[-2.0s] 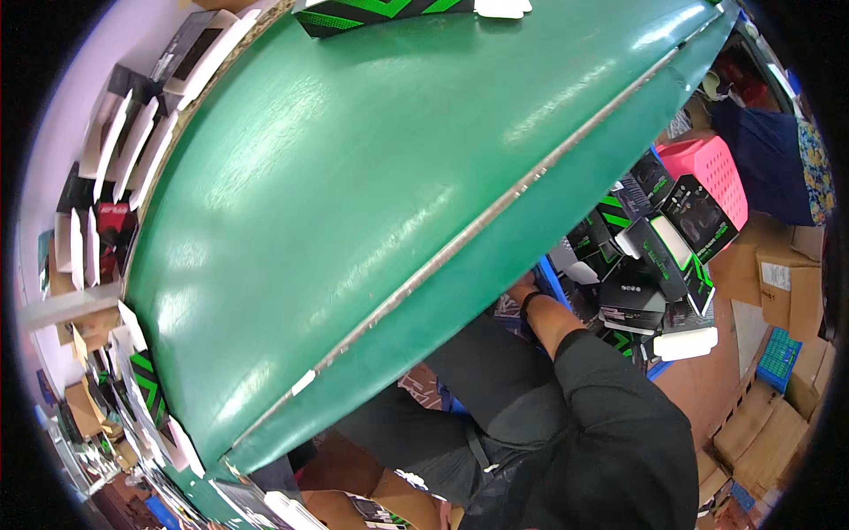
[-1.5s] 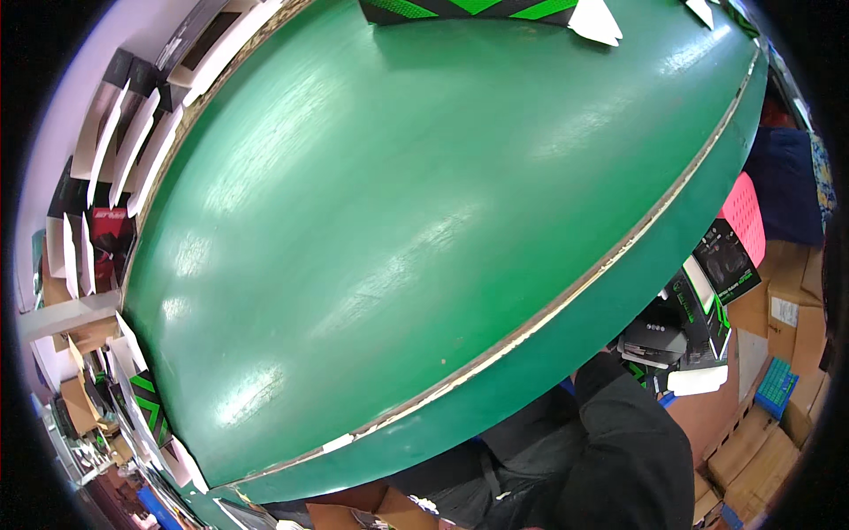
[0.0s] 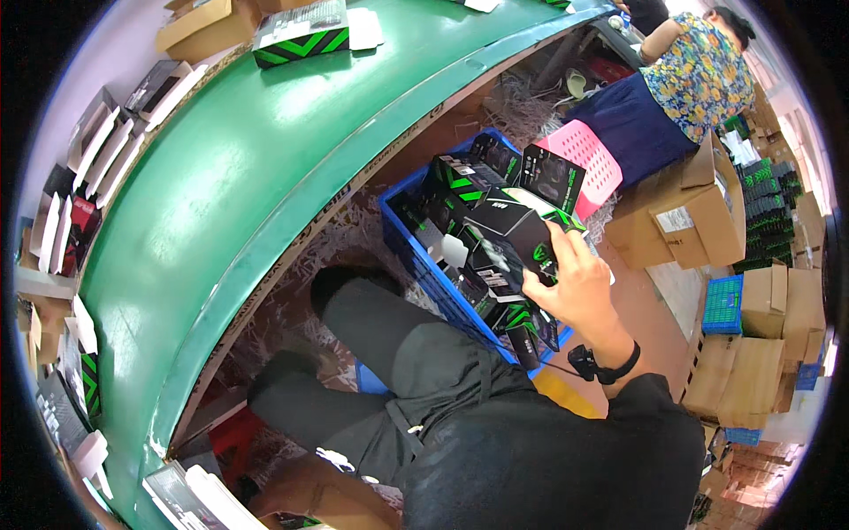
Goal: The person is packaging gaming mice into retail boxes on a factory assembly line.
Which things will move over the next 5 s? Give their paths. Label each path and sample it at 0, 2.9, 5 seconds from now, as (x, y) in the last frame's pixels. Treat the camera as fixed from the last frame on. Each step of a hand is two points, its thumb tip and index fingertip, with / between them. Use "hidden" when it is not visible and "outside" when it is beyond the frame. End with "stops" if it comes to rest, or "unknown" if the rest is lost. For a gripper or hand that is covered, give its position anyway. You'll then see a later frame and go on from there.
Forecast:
blue plastic crate of mouse boxes: (478, 252) (610, 335) (665, 374)
left hand: outside (289, 256)/(300, 242) (628, 142)/(628, 143)
right hand: (530, 273)/(548, 226) (546, 379)/(547, 381) (587, 393)/(579, 398)

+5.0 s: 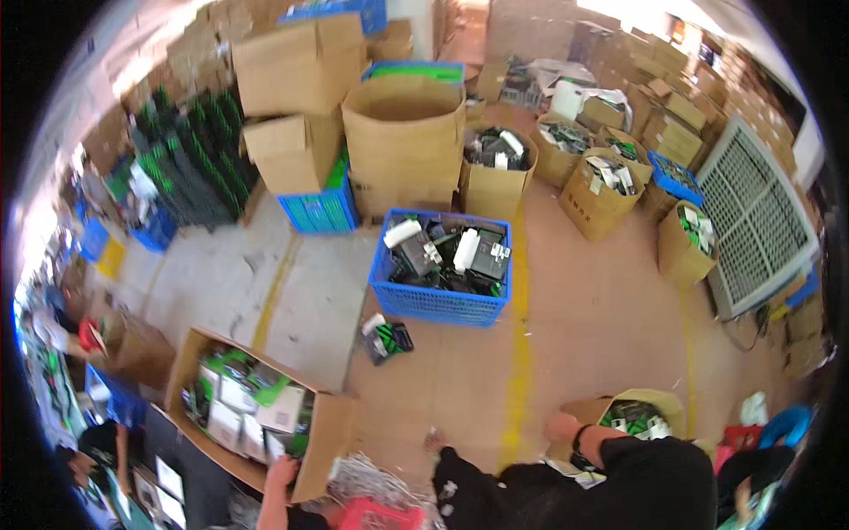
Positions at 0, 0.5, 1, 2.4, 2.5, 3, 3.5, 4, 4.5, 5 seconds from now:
blue plastic crate of mouse boxes: (442, 268) (442, 268) (445, 281) (436, 318) (428, 320) (438, 281) (438, 271) (445, 271) (511, 274) (533, 219)
black and green mouse box with white flap: (387, 341) (387, 341) hidden (475, 381) (466, 378) (433, 381) (412, 292) stops
left hand: (293, 476)/(291, 472) (393, 377)/(373, 371) (373, 370)/(354, 381) (447, 374)/(440, 374) (450, 358)/(442, 360) (402, 344)/(407, 343) (383, 269)/(370, 271) (354, 276)/(357, 281) (441, 268)/(438, 262) (440, 277)/(438, 278)
right hand: (545, 434)/(547, 430) (521, 301)/(528, 304) (513, 296)/(516, 293) (528, 290)/(531, 287) (526, 287)/(529, 284) (512, 296)/(517, 295) (498, 307)/(506, 311) (506, 333)/(508, 332) (584, 323)/(584, 327) (542, 291)/(544, 295)

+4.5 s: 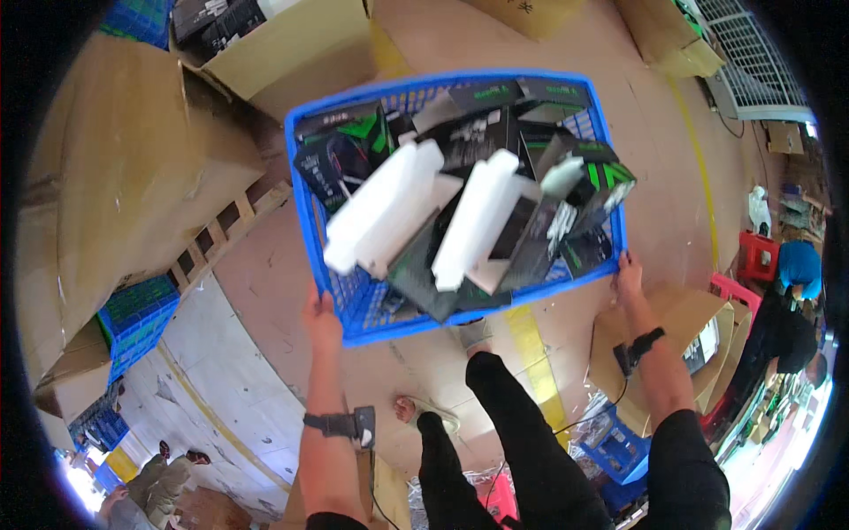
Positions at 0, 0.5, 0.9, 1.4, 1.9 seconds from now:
blue plastic crate of mouse boxes: (458, 205) (448, 54) stops
left hand: (323, 292)/(309, 275) (333, 303)/(330, 289) (437, 417)/(439, 401) (448, 333)/(445, 323) (564, 453)/(558, 444)
right hand: (619, 251)/(616, 251) (537, 224)/(536, 216) (540, 479)/(543, 475) (467, 515)/(462, 511) (521, 524)/(514, 519)

